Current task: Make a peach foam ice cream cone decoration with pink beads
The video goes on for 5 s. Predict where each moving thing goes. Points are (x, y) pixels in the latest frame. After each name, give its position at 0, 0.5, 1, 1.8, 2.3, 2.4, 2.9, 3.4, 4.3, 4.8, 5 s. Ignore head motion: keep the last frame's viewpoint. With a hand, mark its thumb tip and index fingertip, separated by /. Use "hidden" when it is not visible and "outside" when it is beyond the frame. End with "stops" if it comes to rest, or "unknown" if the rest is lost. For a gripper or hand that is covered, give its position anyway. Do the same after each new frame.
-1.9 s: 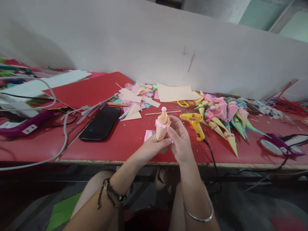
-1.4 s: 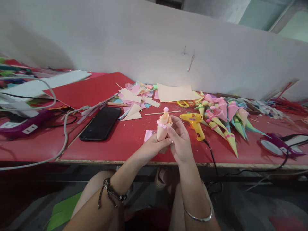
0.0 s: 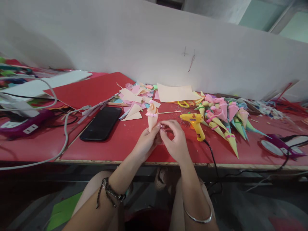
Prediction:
peach foam ice cream cone: (152, 117) (156, 118) (154, 119) (146, 117) (151, 118) (149, 117) (161, 118) (169, 123) stops
left hand: (164, 124)/(161, 131) (167, 128)/(163, 134) (165, 125)/(157, 136) (160, 121)/(160, 131) (162, 122)/(156, 135) (158, 119)/(161, 133) (158, 122)/(167, 132) (167, 129)/(171, 140) (166, 126)/(169, 142) (167, 127)/(169, 142) (168, 128)/(168, 143)
right hand: (162, 131)/(158, 124) (164, 132)/(160, 132) (165, 130)/(162, 130) (161, 129)/(156, 127) (162, 131)/(158, 131) (163, 128)/(160, 128) (174, 123)/(172, 122) (176, 122)/(174, 122) (175, 123)/(174, 124) stops

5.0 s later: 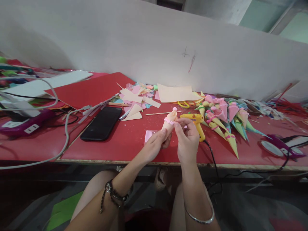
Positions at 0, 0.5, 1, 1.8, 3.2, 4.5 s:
peach foam ice cream cone: (170, 123) (170, 123) (169, 124) (154, 119) (153, 120) (156, 121)
left hand: (169, 128)/(169, 143) (169, 128)/(169, 143) (171, 132)/(170, 141) (165, 127)/(161, 129) (163, 125)/(159, 131) (167, 126)/(166, 132)
right hand: (177, 123)/(176, 124) (175, 123)/(173, 119) (174, 123)/(169, 122) (167, 127)/(169, 121) (165, 128)/(161, 126) (176, 122)/(173, 122)

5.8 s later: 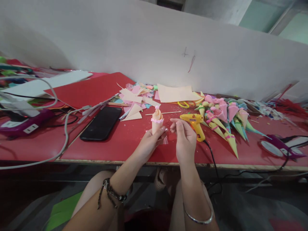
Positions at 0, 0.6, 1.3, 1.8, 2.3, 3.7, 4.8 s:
peach foam ice cream cone: (157, 121) (158, 122) (161, 124) (160, 124) (160, 125) (150, 121) (150, 121)
left hand: (168, 126)/(162, 136) (169, 127)/(164, 136) (170, 130)/(162, 138) (173, 131)/(163, 137) (172, 130)/(163, 139) (163, 123)/(155, 134) (163, 127)/(165, 134)
right hand: (178, 122)/(171, 121) (172, 123)/(172, 121) (169, 124)/(169, 124) (170, 125)/(168, 124) (165, 128)/(167, 122) (164, 129)/(159, 126) (176, 123)/(172, 125)

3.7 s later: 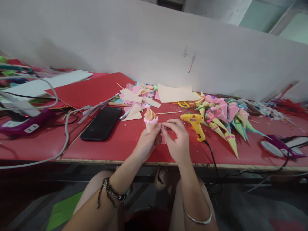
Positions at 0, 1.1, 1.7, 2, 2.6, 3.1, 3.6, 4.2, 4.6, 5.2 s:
peach foam ice cream cone: (151, 121) (151, 121) (151, 122) (151, 122) (151, 122) (151, 122) (154, 124) (157, 125) (158, 126) (159, 126)
left hand: (163, 123)/(156, 134) (163, 127)/(165, 134) (164, 129)/(162, 139) (164, 129)/(161, 139) (164, 129)/(161, 139) (163, 129)/(162, 140) (165, 131)/(164, 141) (169, 132)/(165, 143) (172, 134)/(167, 141) (173, 136)/(167, 143)
right hand: (164, 129)/(159, 126) (176, 123)/(172, 125) (171, 124)/(173, 125) (177, 122)/(173, 119) (177, 123)/(173, 119) (176, 122)/(172, 121) (171, 125)/(170, 120) (167, 128)/(165, 126) (167, 128)/(168, 127) (168, 128)/(168, 128)

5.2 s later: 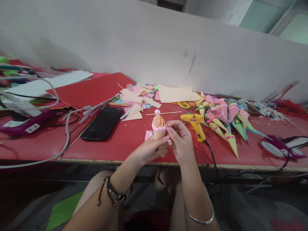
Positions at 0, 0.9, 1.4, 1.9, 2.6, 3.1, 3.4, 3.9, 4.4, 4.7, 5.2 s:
peach foam ice cream cone: (159, 126) (165, 127) (167, 127) (165, 126) (163, 125) (163, 124) (165, 124) (165, 122) (166, 123) (168, 123) (170, 125)
left hand: (173, 136)/(167, 143) (176, 141)/(173, 148) (178, 140)/(170, 149) (175, 138)/(169, 144) (170, 137)/(167, 141) (170, 137)/(169, 141) (170, 137)/(171, 140) (168, 135)/(165, 139) (168, 133)/(167, 137) (167, 136)/(170, 135) (167, 135)/(171, 135)
right hand: (168, 128)/(168, 128) (167, 129)/(163, 120) (165, 130)/(165, 120) (164, 131)/(166, 118) (159, 132)/(164, 120) (161, 130)/(165, 120) (162, 129)/(170, 117) (164, 128)/(159, 120) (165, 129)/(163, 124) (166, 126)/(173, 118) (167, 126)/(169, 118)

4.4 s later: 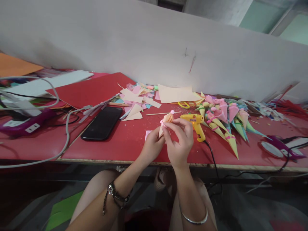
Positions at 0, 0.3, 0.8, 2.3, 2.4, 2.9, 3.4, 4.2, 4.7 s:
peach foam ice cream cone: (167, 123) (168, 123) (170, 125) (169, 125) (169, 125) (151, 119) (152, 119) (152, 118) (149, 117)
left hand: (168, 133)/(167, 137) (167, 136)/(171, 135) (168, 135)/(171, 135) (168, 138)/(172, 138) (169, 137)/(172, 138) (163, 124)/(157, 134) (163, 124)/(155, 135) (164, 126)/(160, 133) (165, 125)/(158, 132)
right hand: (166, 129)/(163, 124) (166, 126)/(174, 118) (167, 126)/(169, 118) (164, 128)/(166, 117) (164, 128)/(165, 117) (163, 129)/(159, 125) (164, 130)/(160, 128) (165, 131)/(160, 126) (164, 129)/(161, 128)

